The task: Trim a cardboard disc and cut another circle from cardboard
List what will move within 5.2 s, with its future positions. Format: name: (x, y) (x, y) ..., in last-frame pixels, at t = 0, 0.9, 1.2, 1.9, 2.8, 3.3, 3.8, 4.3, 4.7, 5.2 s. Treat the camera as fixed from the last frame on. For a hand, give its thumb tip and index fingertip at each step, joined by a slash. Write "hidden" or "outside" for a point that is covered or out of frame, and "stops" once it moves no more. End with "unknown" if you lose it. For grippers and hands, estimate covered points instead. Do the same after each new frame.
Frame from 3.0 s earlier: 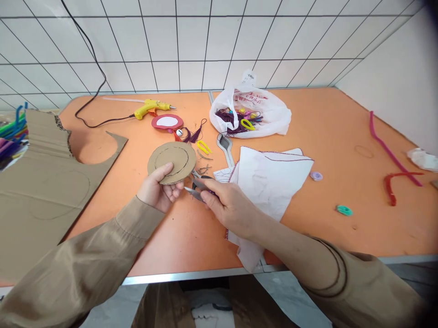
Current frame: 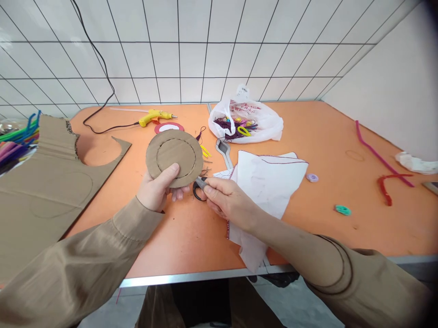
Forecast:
left hand: (183, 163)/(187, 169) (187, 168)/(193, 175) (184, 163)/(192, 175) (187, 168)/(192, 179) (184, 163)/(192, 174) (187, 167)/(190, 178) (188, 169)/(193, 178) (188, 169)/(193, 180) (187, 165)/(194, 177) (164, 158)/(179, 165)
right hand: (201, 188)/(208, 200) (201, 187)/(206, 199) (201, 187)/(205, 198) (201, 188)/(207, 200) (201, 189)/(208, 198) (199, 191)/(207, 200) (199, 193)/(207, 201) (199, 192)/(207, 201) (201, 190)/(207, 199) (196, 204)/(204, 201)

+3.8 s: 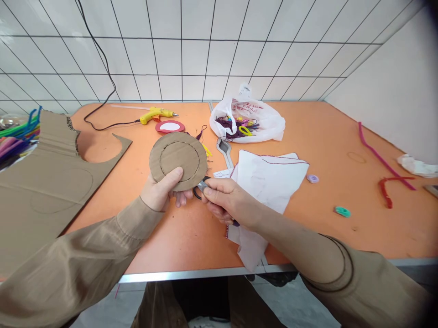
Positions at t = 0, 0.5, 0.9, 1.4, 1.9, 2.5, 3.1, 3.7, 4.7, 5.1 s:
round cardboard disc: (179, 161) (180, 163) (181, 161) (169, 159) (182, 167) (188, 173) (176, 157) (176, 152) (178, 155) (181, 156)
purple-handled scissors: (207, 189) (208, 190) (207, 187) (206, 188) (229, 177) (225, 174) (227, 179) (215, 191) (200, 206) (198, 211)
left hand: (188, 167)/(193, 177) (188, 167)/(193, 179) (187, 164)/(194, 175) (164, 156)/(179, 163) (176, 165)/(193, 174) (169, 159)/(192, 180) (161, 153)/(173, 141) (158, 151)/(169, 137) (162, 152)/(172, 142) (163, 155)/(175, 146)
right hand: (198, 191)/(207, 200) (199, 191)/(207, 199) (201, 189)/(207, 198) (196, 203)/(204, 200) (209, 183)/(217, 183) (207, 181)/(211, 179) (220, 164)/(212, 171) (207, 175)/(197, 188) (198, 215)/(194, 206) (199, 218)/(187, 202)

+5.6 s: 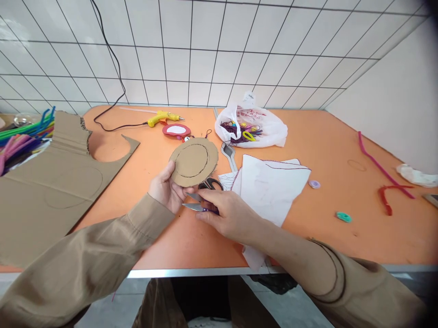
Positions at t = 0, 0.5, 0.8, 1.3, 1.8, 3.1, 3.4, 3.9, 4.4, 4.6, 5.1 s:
round cardboard disc: (193, 162) (197, 168) (198, 169) (199, 171) (199, 171) (191, 159) (189, 157) (188, 154) (189, 153) (186, 156) (185, 157)
purple-handled scissors: (203, 206) (202, 208) (201, 212) (200, 208) (202, 212) (223, 184) (222, 184) (223, 183) (221, 184) stops
left hand: (173, 164)/(194, 159) (177, 169)/(196, 171) (177, 167)/(199, 170) (179, 169)/(199, 169) (180, 169)/(202, 173) (178, 162)/(185, 155) (177, 159)/(181, 153) (180, 156)/(180, 163) (183, 156)/(175, 169) (199, 165)/(189, 170) (200, 173)/(197, 169)
right hand: (198, 215)/(202, 213) (194, 215)/(208, 215) (196, 220)/(195, 214) (197, 212)/(184, 204) (195, 218)/(200, 224) (217, 182)/(220, 195) (217, 184)/(220, 195) (217, 182)/(220, 193) (216, 185)/(219, 195) (215, 187)/(219, 198) (214, 188)/(219, 199)

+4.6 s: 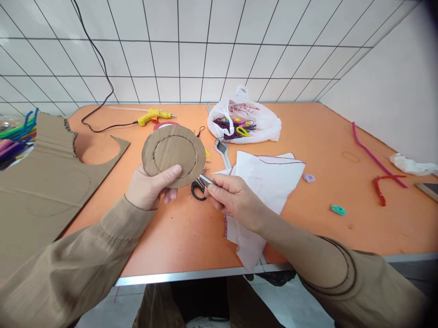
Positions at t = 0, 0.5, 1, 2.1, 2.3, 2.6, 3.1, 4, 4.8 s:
left hand: (186, 165)/(178, 171) (190, 173)/(187, 168) (190, 173)/(187, 167) (189, 171)/(187, 173) (191, 173)/(189, 171) (192, 175)/(190, 176) (195, 178)/(191, 179) (194, 175)/(190, 176) (196, 180)/(193, 175)

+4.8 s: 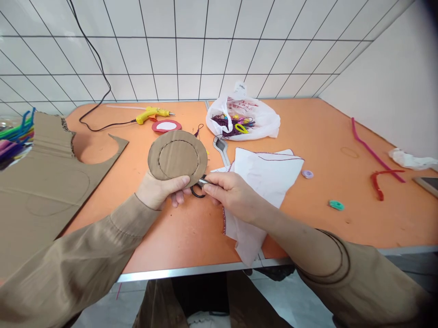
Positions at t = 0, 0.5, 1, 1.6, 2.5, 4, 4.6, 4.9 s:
left hand: (194, 177)/(191, 173) (193, 183)/(189, 180) (194, 175)/(190, 186) (195, 174)/(191, 186) (194, 180)/(185, 194) (194, 172)/(192, 187) (196, 171)/(190, 187) (193, 170)/(188, 186)
right hand: (204, 187)/(211, 198) (206, 190)/(212, 198) (205, 181)/(211, 191) (195, 183)/(201, 192) (201, 191)/(204, 199) (200, 187)/(207, 196) (194, 183)/(201, 191) (197, 184)/(203, 192)

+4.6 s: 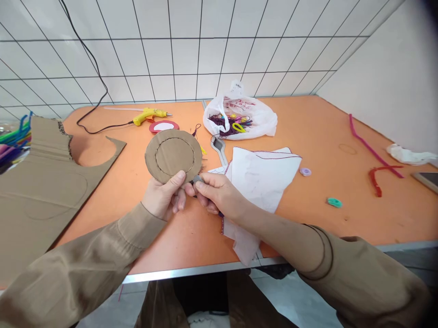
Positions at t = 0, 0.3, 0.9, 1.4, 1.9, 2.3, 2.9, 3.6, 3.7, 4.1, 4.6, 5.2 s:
round cardboard disc: (174, 158) (175, 155) (174, 155) (172, 157) (168, 156) (167, 155) (166, 153) (169, 159) (170, 159) (171, 161) stops
purple-handled scissors: (200, 181) (202, 181) (205, 178) (202, 182) (201, 181) (207, 173) (206, 174) (203, 181) stops
left hand: (193, 171)/(187, 188) (190, 171)/(185, 187) (185, 172)/(179, 185) (190, 171)/(188, 175) (180, 164)/(182, 168) (178, 165)/(180, 170) (179, 167)/(177, 170) (181, 172)/(181, 167) (181, 175)/(182, 158) (183, 176)/(184, 159) (183, 178)/(186, 163) (185, 177)/(187, 164)
right hand: (192, 183)/(199, 192) (195, 184)/(201, 193) (200, 183)/(207, 190) (196, 186)/(203, 195) (196, 186)/(203, 196) (204, 178)/(210, 190) (204, 179)/(210, 191) (200, 187)/(207, 196) stops

